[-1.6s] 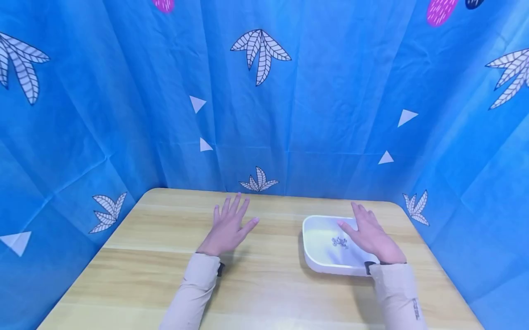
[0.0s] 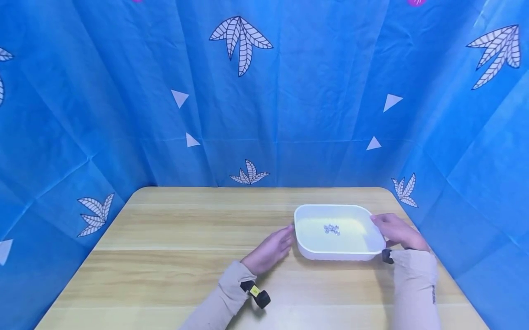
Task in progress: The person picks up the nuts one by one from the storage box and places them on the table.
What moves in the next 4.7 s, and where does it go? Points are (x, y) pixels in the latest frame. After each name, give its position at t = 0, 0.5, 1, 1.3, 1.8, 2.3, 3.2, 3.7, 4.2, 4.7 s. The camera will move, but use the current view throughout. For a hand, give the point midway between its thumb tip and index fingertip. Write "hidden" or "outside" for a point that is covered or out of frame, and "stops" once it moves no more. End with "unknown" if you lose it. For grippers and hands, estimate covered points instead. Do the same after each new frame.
white plastic storage box: (339, 232) (334, 231) (326, 230) (321, 230) (315, 228) stops
left hand: (288, 227) (283, 225) (274, 225) (270, 226) (267, 225) (270, 228) (271, 230) (268, 230) (255, 227) (245, 221)
right hand: (368, 222) (367, 221) (357, 220) (351, 220) (346, 218) (350, 215) stops

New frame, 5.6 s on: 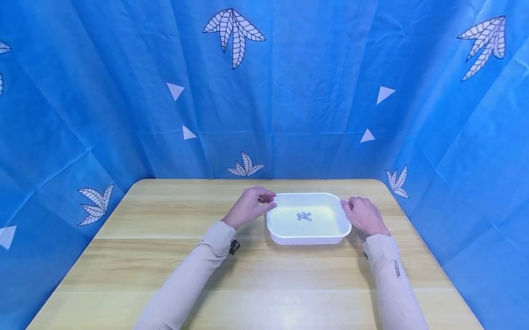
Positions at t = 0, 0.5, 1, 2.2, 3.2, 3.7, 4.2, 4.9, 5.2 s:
left hand: (273, 202) (286, 207) (293, 213) (301, 220) stops

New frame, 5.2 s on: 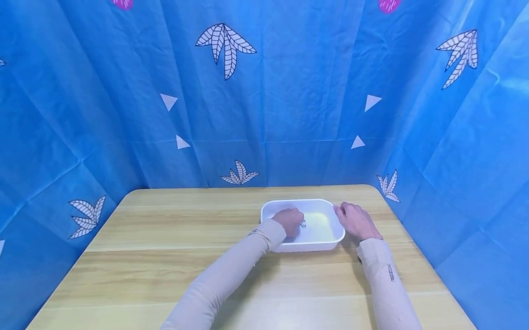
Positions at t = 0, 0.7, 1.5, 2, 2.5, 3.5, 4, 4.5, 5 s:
small metal nut: hidden hidden hidden hidden (300, 224) (304, 223) (294, 222) (284, 218) (268, 214)
left hand: (293, 228) (293, 229) (291, 231) (298, 228) (298, 226) (300, 224) (291, 221) (282, 218) (264, 213)

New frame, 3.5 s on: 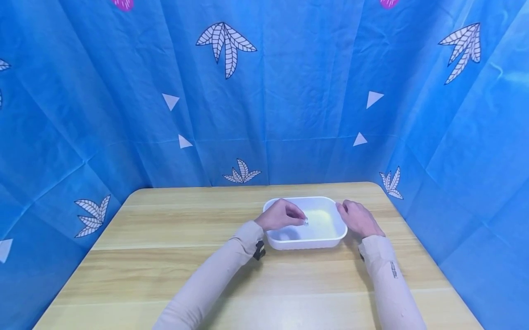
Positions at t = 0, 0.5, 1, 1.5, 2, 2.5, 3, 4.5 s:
small metal nut: (306, 221) (296, 219) (286, 216) (270, 212) (255, 212) (243, 214) (231, 219) (228, 227)
left hand: (301, 222) (293, 219) (284, 216) (266, 211) (252, 210) (239, 212) (227, 218) (224, 227)

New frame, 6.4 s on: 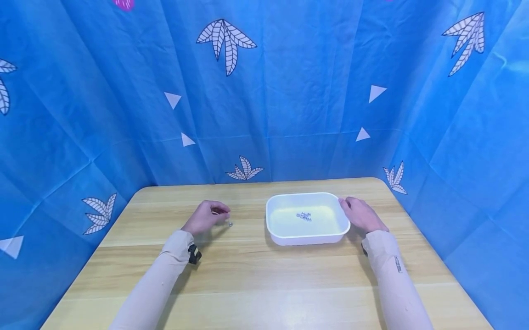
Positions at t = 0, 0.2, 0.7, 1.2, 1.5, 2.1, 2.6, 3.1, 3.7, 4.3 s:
left hand: (226, 214) (227, 212) (233, 207) (240, 202) (246, 201) (261, 201) (271, 204) (280, 206) (288, 208) (293, 211)

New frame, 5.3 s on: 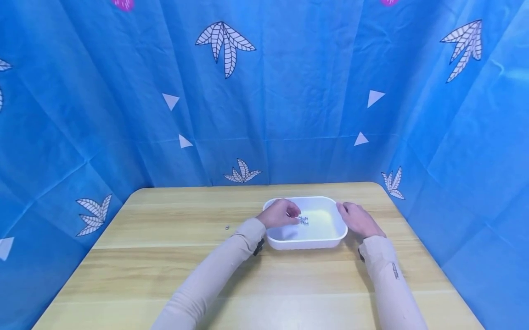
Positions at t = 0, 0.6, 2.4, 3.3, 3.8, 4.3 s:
left hand: (296, 220) (298, 223) (295, 226) (294, 231) stops

